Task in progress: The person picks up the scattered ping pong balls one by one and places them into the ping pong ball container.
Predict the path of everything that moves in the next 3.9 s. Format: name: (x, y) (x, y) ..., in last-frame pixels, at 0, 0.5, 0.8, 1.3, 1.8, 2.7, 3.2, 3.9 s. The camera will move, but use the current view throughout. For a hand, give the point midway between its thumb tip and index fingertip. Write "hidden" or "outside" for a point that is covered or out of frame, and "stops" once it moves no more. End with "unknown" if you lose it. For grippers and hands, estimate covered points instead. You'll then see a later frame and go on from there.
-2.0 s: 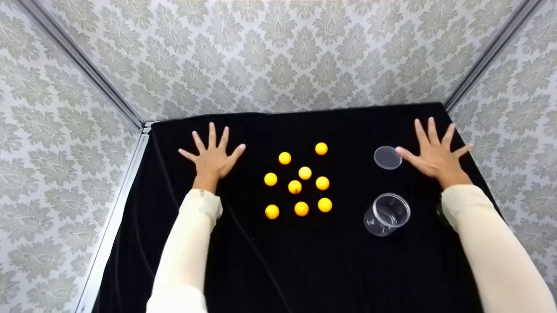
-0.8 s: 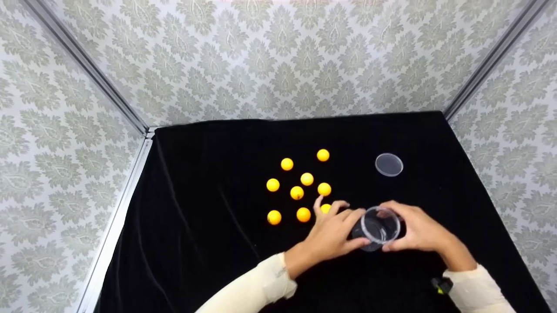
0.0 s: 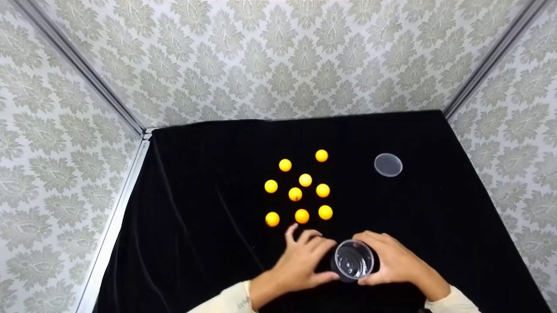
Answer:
orange ping pong ball: (272, 219) (272, 219) (272, 220) (275, 219) (309, 231) (359, 264) (358, 265) (349, 271)
left hand: (330, 255) (274, 215) (271, 217) (274, 216) (306, 229) (356, 261) (356, 262) (352, 252)

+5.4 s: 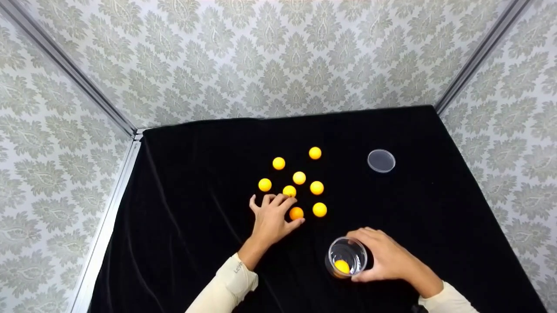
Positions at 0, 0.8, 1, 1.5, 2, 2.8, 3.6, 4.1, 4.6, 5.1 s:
orange ping pong ball: (296, 214) (296, 214) (296, 214) (299, 212) (312, 211) (341, 246) (346, 253) (338, 253) stops
left hand: (295, 208) (294, 212) (295, 212) (297, 209) (310, 211) (339, 245) (344, 252) (343, 251) (340, 241) (330, 219)

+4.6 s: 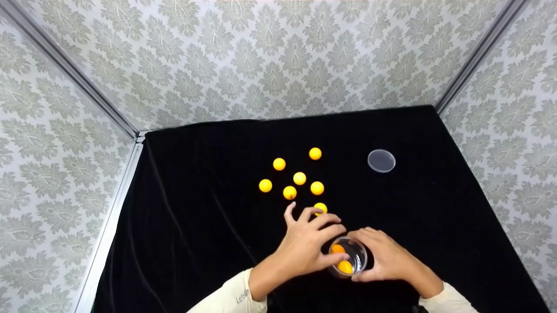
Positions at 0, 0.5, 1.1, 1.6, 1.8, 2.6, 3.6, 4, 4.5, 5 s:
orange ping pong ball: (320, 208) (320, 208) (320, 208) (320, 208) (320, 209) (320, 210) (335, 212) (347, 231) (357, 250) (356, 250)
left hand: (340, 241) (330, 219) (319, 207) (319, 205) (319, 206) (317, 208) (333, 211) (345, 229) (356, 247) (356, 248)

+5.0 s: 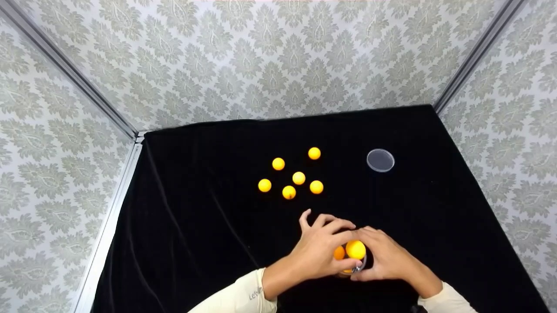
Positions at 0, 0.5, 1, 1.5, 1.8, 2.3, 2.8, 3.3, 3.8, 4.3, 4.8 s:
left hand: (355, 247) (352, 246) (348, 240) (342, 229) (331, 213) (301, 185) (272, 170) (264, 170) (266, 175) (265, 181) (264, 181)

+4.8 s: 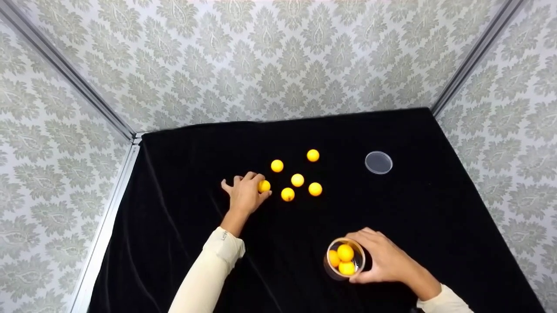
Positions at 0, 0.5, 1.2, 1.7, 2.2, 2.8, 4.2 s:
orange ping pong ball: (264, 186) (273, 182) (321, 208) (341, 234) (349, 256) (349, 256) (338, 265)
left hand: (263, 183) (273, 178) (321, 207) (340, 234) (349, 253) (348, 254) (333, 221)

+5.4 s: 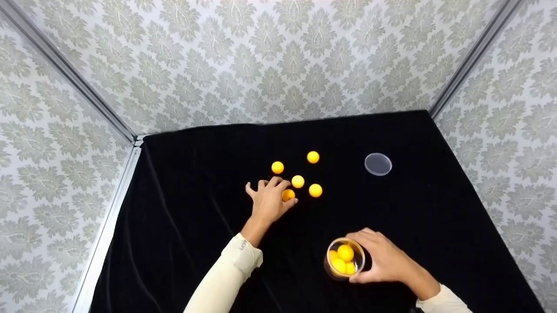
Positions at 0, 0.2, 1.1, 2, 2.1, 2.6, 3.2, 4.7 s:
orange ping pong ball: (288, 196) (288, 195) (288, 196) (313, 199) (322, 203) (345, 238) (354, 255) (351, 262)
left hand: (288, 190) (286, 192) (286, 194) (311, 197) (319, 202) (342, 237) (352, 253) (329, 200)

